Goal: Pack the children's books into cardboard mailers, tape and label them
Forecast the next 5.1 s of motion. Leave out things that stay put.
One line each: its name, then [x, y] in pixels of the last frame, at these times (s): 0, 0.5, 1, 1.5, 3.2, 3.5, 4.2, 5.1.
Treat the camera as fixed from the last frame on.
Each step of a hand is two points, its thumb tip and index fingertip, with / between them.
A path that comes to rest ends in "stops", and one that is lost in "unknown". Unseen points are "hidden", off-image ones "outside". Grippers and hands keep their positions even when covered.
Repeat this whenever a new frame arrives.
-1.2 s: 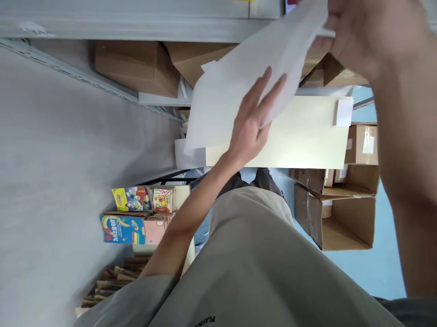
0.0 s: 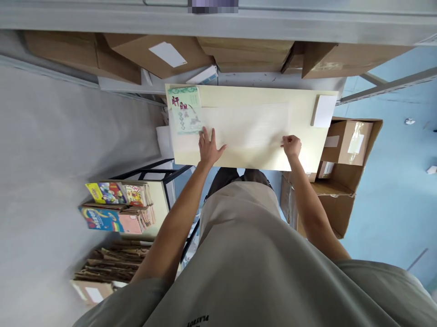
white foam wrapping sheet: [239, 129] [195, 127] [166, 117] [173, 119] [237, 126] [239, 128] [239, 128] [241, 132]
green book with Chinese title: [186, 110] [186, 110] [186, 110] [186, 110] [210, 97] [256, 125] stops
left hand: [226, 145]/[213, 129] [206, 136]/[200, 126] [189, 133]/[193, 122] [193, 138]/[196, 125] [216, 109]/[215, 101] [248, 115]/[244, 114] [253, 116]/[248, 118] unknown
right hand: [284, 137]/[283, 141] [261, 131]/[264, 128] [197, 131]/[201, 124] [219, 147]/[232, 139] [233, 151]/[233, 143] unknown

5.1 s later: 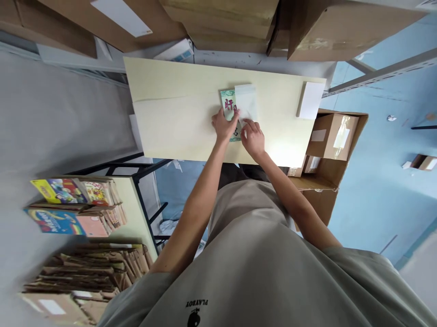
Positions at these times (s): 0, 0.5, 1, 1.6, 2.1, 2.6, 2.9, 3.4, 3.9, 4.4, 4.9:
white foam wrapping sheet: [205, 118] [205, 119] [199, 118] [202, 119] [192, 118] [198, 118] [197, 120] [205, 120] [211, 122] [213, 122] [215, 124]
green book with Chinese title: [240, 114] [240, 113] [239, 112] [225, 110] [211, 113] [214, 118] [211, 121] [212, 122] [213, 122] stops
right hand: [245, 129]/[239, 126] [249, 109]/[252, 109] [244, 102]/[253, 107] [217, 108]/[227, 105] [179, 88]/[190, 91] unknown

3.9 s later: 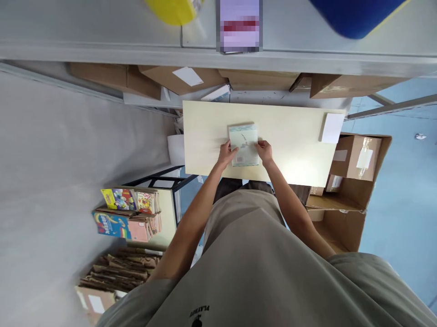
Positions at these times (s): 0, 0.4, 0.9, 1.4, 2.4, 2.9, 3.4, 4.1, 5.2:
black and yellow utility knife: hidden outside [433, 3] [321, 86] [246, 142] [238, 137] [236, 136] [235, 139] [236, 157]
left hand: [237, 148]/[236, 142] [248, 144]/[242, 136] outside [335, 113]/[342, 96] [238, 156]/[233, 137] [233, 156]/[229, 131] [232, 155]/[230, 131] [234, 151]/[230, 131] [232, 157]/[230, 130]
right hand: [255, 144]/[256, 144] [262, 141]/[265, 139] outside unknown

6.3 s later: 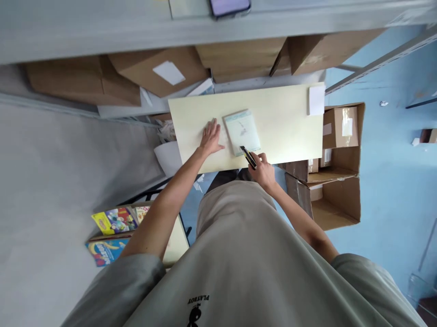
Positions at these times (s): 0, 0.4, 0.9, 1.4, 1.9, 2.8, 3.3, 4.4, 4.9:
white foam wrapping sheet: [241, 133] [241, 133] [241, 133] [240, 132] [246, 132] [245, 133] [244, 136] [245, 106] [249, 122]
green book with Chinese title: [242, 133] [242, 133] [242, 133] [242, 133] [249, 131] [246, 132] [245, 136] [244, 107] [243, 126]
black and yellow utility knife: [249, 158] [307, 112] outside outside stops
left hand: [232, 148]/[222, 123] [282, 122]/[293, 106] [355, 67]/[382, 34] [235, 142]/[227, 137] [242, 141]/[232, 131] [247, 142]/[236, 131] unknown
right hand: [251, 165]/[250, 153] [304, 120]/[310, 105] outside [280, 104]/[274, 102] [259, 137]/[255, 131] [250, 131]/[256, 131] [241, 136]/[248, 134] [240, 129]/[243, 103] [261, 114]/[255, 119]

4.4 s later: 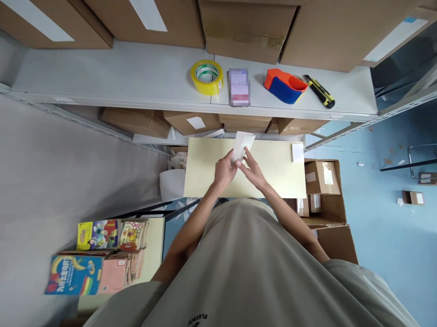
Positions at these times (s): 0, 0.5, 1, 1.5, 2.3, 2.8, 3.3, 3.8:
white foam wrapping sheet: [242, 148] [244, 158] [238, 160] [239, 159] [219, 167] [203, 163] [204, 157] [204, 157]
green book with Chinese title: [242, 149] [240, 160] [235, 161] [235, 160] [220, 167] [204, 163] [204, 157] [204, 157]
left hand: [241, 160]/[238, 153] [232, 153]/[228, 146] [227, 155]/[224, 151] [232, 156]/[225, 150] [213, 168]/[213, 166] [198, 163]/[198, 161] [196, 163]/[195, 160] [186, 183]/[190, 180]
right hand: [236, 160]/[241, 147] [251, 154]/[248, 157] [251, 155]/[245, 159] [247, 153]/[242, 159] [231, 166]/[231, 165] [209, 163]/[212, 164] [209, 159]/[213, 158] [202, 174]/[198, 174]

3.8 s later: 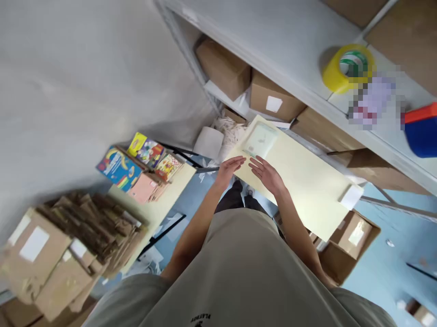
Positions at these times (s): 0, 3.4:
bunch of flattened cardboard mailers with white labels: [36, 250] outside
left hand: [243, 160]/[243, 157] [38, 299]/[39, 298]
right hand: [262, 161]/[255, 157] [85, 250]/[84, 251]

